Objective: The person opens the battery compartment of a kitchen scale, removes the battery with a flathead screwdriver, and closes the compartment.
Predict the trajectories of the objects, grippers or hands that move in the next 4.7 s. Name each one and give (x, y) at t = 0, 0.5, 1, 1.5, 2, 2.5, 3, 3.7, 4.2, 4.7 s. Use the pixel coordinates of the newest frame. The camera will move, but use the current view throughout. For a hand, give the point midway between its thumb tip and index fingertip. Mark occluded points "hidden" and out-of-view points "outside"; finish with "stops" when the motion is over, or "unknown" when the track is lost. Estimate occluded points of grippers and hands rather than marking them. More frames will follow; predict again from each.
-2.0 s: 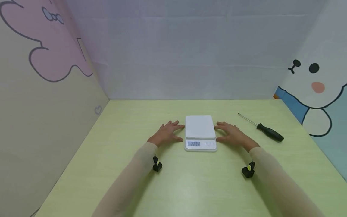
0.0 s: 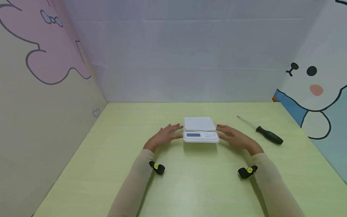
white digital kitchen scale: (201, 130) (202, 127) (201, 123) (201, 123) (201, 123) (200, 122) (200, 122) (200, 121) (200, 122) (200, 124)
left hand: (182, 131) (182, 128) (183, 126) (182, 124) (183, 119) stops
right hand: (216, 132) (218, 128) (218, 126) (217, 125) (216, 124) stops

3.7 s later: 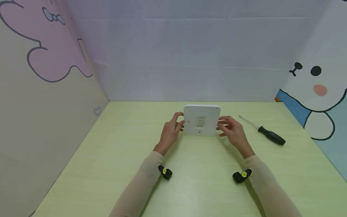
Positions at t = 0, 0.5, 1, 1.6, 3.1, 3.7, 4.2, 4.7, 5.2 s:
white digital kitchen scale: (201, 121) (201, 121) (201, 124) (202, 129) (202, 135) stops
small white battery cover: (192, 122) (192, 121) (192, 122) (193, 128) (193, 132) (193, 132) (194, 133) stops
left hand: (184, 118) (184, 118) (185, 120) (185, 126) (183, 120) (191, 116) (188, 118) (185, 119) (182, 121)
right hand: (217, 122) (217, 122) (216, 124) (216, 128) (219, 138) (216, 151) (219, 152) (223, 149) (222, 145)

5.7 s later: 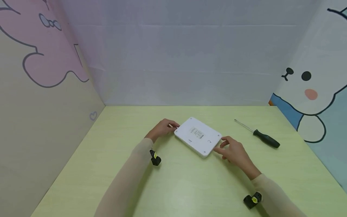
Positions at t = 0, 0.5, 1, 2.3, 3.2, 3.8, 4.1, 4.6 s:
left hand: (177, 128) (176, 130) (177, 132) (178, 136) (187, 136) (187, 137) unknown
right hand: (216, 144) (216, 142) (218, 140) (218, 135) (199, 140) stops

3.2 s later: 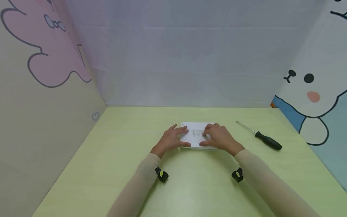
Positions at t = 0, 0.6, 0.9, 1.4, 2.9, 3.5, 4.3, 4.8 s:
small white battery cover: (198, 141) (199, 141) (199, 140) (199, 140) (216, 137) (232, 141) (233, 141) (236, 142)
right hand: (201, 141) (201, 142) (201, 142) (200, 143) (220, 136) (235, 141) (236, 145) (254, 135)

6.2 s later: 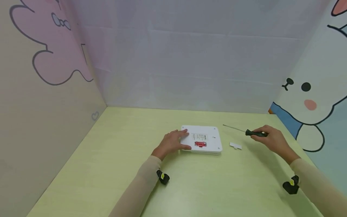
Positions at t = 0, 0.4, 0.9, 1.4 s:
black-handled flathead screwdriver: (250, 133) (237, 130) (226, 132) (220, 132)
right hand: (251, 136) (240, 132) (230, 132) (224, 130)

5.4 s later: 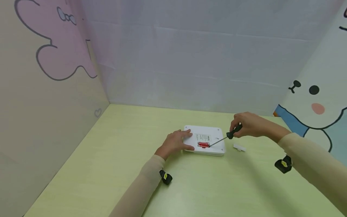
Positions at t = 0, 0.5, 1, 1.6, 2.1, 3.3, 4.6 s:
black-handled flathead screwdriver: (228, 136) (229, 138) (236, 143) (237, 147) (237, 147) (241, 146) (267, 148)
right hand: (232, 136) (233, 137) (239, 144) (240, 147) (241, 147) (245, 147) (270, 149)

